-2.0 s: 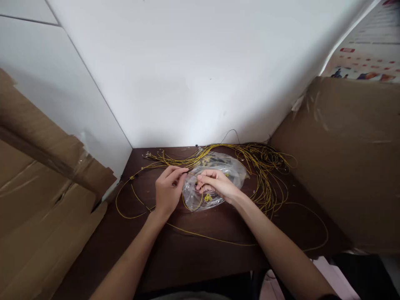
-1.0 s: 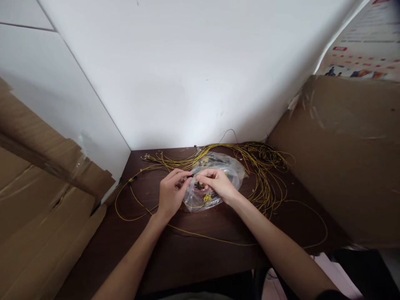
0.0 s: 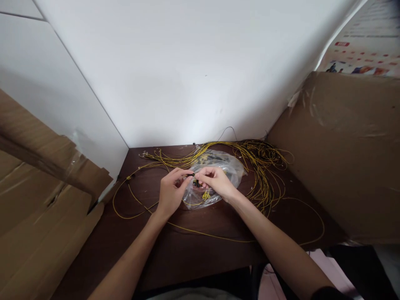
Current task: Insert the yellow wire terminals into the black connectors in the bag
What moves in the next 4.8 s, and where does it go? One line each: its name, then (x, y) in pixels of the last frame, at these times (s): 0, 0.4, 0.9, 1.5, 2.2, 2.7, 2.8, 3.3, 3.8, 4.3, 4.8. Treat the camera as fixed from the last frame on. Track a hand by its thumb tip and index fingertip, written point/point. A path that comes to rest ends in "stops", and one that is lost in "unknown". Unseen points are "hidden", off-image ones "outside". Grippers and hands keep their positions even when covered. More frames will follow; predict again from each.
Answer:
yellow wire with metal terminal: (200, 201) (200, 201) (200, 202) (200, 202) (200, 201) (200, 200) (200, 201) (199, 199) (199, 199) (195, 187) (197, 171)
left hand: (192, 178)/(194, 174) (193, 179)/(197, 174) (190, 176)/(194, 172) (193, 178)/(197, 175) (193, 178)/(196, 174) (188, 174)/(187, 173) (190, 175)/(189, 175) (186, 172)/(186, 174) (192, 176)/(193, 178) (197, 181)/(197, 175) (198, 182)/(197, 177)
right hand: (194, 175)/(198, 181) (194, 176)/(197, 181) (196, 176)/(198, 180) (195, 178)/(197, 182) (195, 177)/(196, 180) (194, 176)/(197, 178) (193, 177)/(196, 172) (192, 177)/(195, 178) (194, 177)/(195, 182) (195, 178)/(196, 178) (196, 175)/(198, 176)

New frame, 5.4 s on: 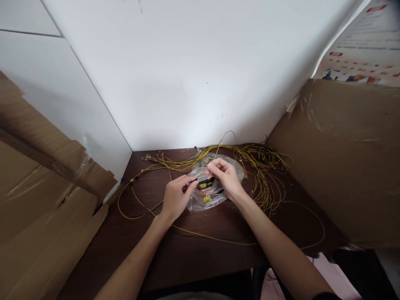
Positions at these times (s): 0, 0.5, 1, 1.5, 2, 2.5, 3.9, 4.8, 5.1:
yellow wire with metal terminal: (206, 171) (202, 174) (203, 173) (202, 175) (203, 175) (204, 173) (200, 176) stops
right hand: (208, 165)/(210, 168) (197, 179)/(198, 177) (205, 172)/(206, 169) (199, 176)/(201, 180) (202, 174)/(202, 175) (205, 170)/(208, 174) (197, 178)/(198, 180) (197, 177)/(199, 180) (200, 174)/(201, 179)

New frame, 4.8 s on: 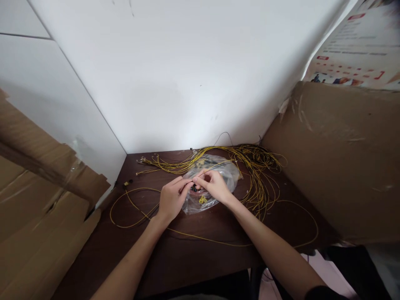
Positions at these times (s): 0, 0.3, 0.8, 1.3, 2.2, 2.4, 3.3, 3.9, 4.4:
right hand: (192, 179)/(194, 182) (195, 176)/(196, 181) (195, 175)/(197, 181) (191, 180)/(193, 185) (192, 180)/(195, 185) (195, 176)/(199, 182) (191, 179)/(196, 183) (191, 180)/(194, 183) (199, 170)/(202, 174)

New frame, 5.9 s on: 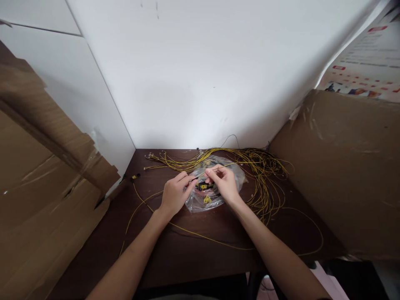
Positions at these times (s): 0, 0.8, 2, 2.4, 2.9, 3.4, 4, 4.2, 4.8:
right hand: (206, 170)/(207, 174) (208, 168)/(208, 173) (200, 176)/(201, 181) (207, 170)/(208, 173) (202, 175)/(203, 180) (210, 167)/(208, 172) (207, 170)/(208, 174) (208, 168)/(209, 173) (205, 172)/(207, 175)

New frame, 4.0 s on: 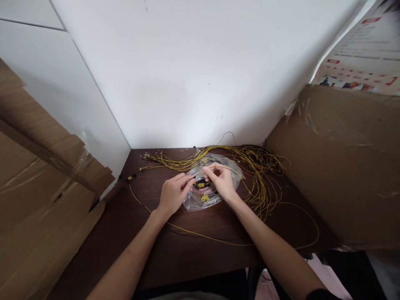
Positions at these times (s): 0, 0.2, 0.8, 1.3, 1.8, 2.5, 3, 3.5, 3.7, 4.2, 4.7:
right hand: (204, 168)/(205, 172) (205, 167)/(206, 171) (202, 170)/(203, 174) (197, 175)/(200, 178) (206, 166)/(207, 169) (200, 173)/(202, 175) (202, 172)/(202, 180) (202, 173)/(202, 171) (202, 173)/(202, 173) (205, 169)/(205, 170) (208, 167)/(209, 167)

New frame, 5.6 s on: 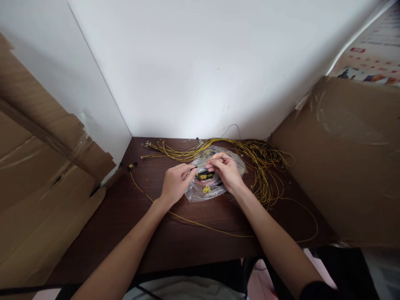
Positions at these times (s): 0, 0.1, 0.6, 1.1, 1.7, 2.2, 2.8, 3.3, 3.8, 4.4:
right hand: (211, 161)/(213, 159) (209, 162)/(214, 160) (203, 167)/(204, 165) (207, 163)/(207, 161) (203, 166)/(203, 165) (204, 162)/(205, 164) (207, 161)/(208, 165) (204, 163)/(205, 167) (206, 160)/(206, 165) (200, 165)/(201, 171)

